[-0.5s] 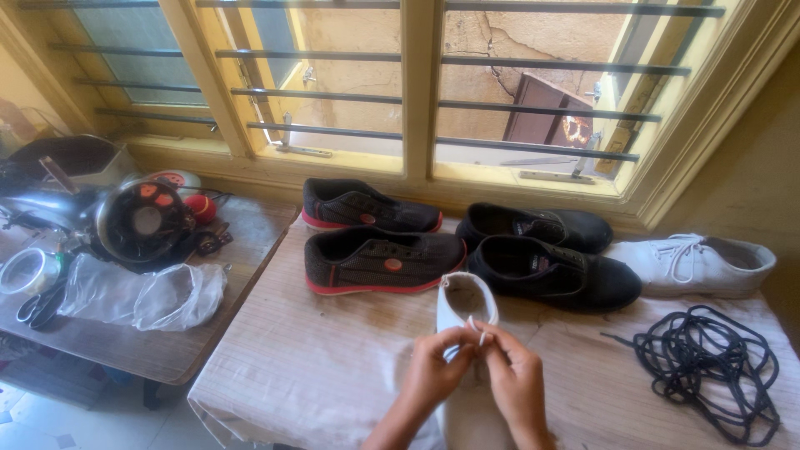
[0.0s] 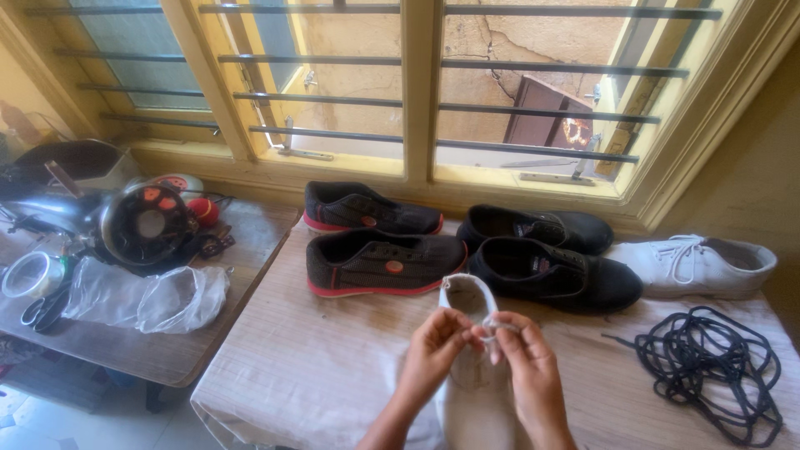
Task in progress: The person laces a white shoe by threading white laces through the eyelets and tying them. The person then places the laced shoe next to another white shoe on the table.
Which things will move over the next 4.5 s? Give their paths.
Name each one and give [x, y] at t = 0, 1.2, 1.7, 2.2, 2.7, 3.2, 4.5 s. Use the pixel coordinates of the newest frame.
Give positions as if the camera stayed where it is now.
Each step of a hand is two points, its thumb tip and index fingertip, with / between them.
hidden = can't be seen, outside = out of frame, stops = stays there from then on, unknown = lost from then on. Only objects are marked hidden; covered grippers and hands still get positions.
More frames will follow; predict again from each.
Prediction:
left hand: [468, 333]/[470, 328] [426, 302]/[427, 299] [443, 293]/[448, 290] [443, 318]/[442, 298] [459, 317]/[462, 314] [448, 342]/[444, 328] [423, 310]/[413, 284]
right hand: [503, 333]/[487, 327] [539, 379]/[537, 367] [531, 345]/[518, 358] [529, 361]/[526, 364] [500, 386]/[503, 382] [512, 386]/[515, 368] [506, 341]/[521, 320]

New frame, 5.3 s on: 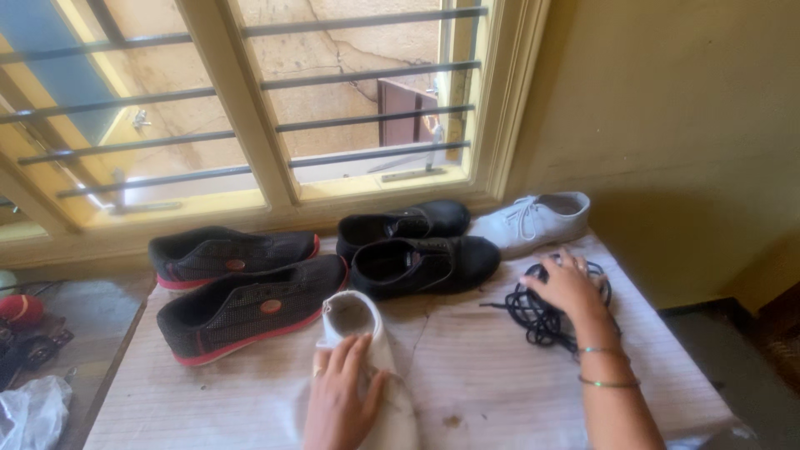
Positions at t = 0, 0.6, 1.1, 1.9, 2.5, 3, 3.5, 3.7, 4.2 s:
white lace-up shoe: [362, 381] [385, 353] [558, 262] [575, 250] [583, 257] [651, 225] [705, 226] [723, 230] [644, 210]
white lace-up shoe: [531, 224] [531, 224] [531, 224] [531, 224] [531, 224] [534, 214] [559, 200] [559, 226] [565, 258]
bundle of black shoelaces: [559, 300] [572, 344] [571, 346] [582, 334] stops
white shoelace: [357, 362] [357, 362] [357, 362] [357, 362] [608, 243] [678, 216] [738, 223] [758, 226] [680, 203]
left hand: [379, 374]/[363, 336] [397, 350]/[384, 348] [587, 255]/[586, 244] [509, 293]/[527, 263] [474, 290]/[489, 257] [540, 243]/[550, 216] [575, 204]/[587, 200] [594, 231]/[607, 229] [499, 250]/[491, 227]
right hand: [522, 278]/[539, 255] [568, 340]/[576, 314] [550, 364]/[554, 350] [588, 321]/[596, 296] [594, 247]/[614, 223] [679, 241]/[706, 235] [721, 255]/[762, 254] [747, 260]/[785, 263] [671, 229]/[703, 222]

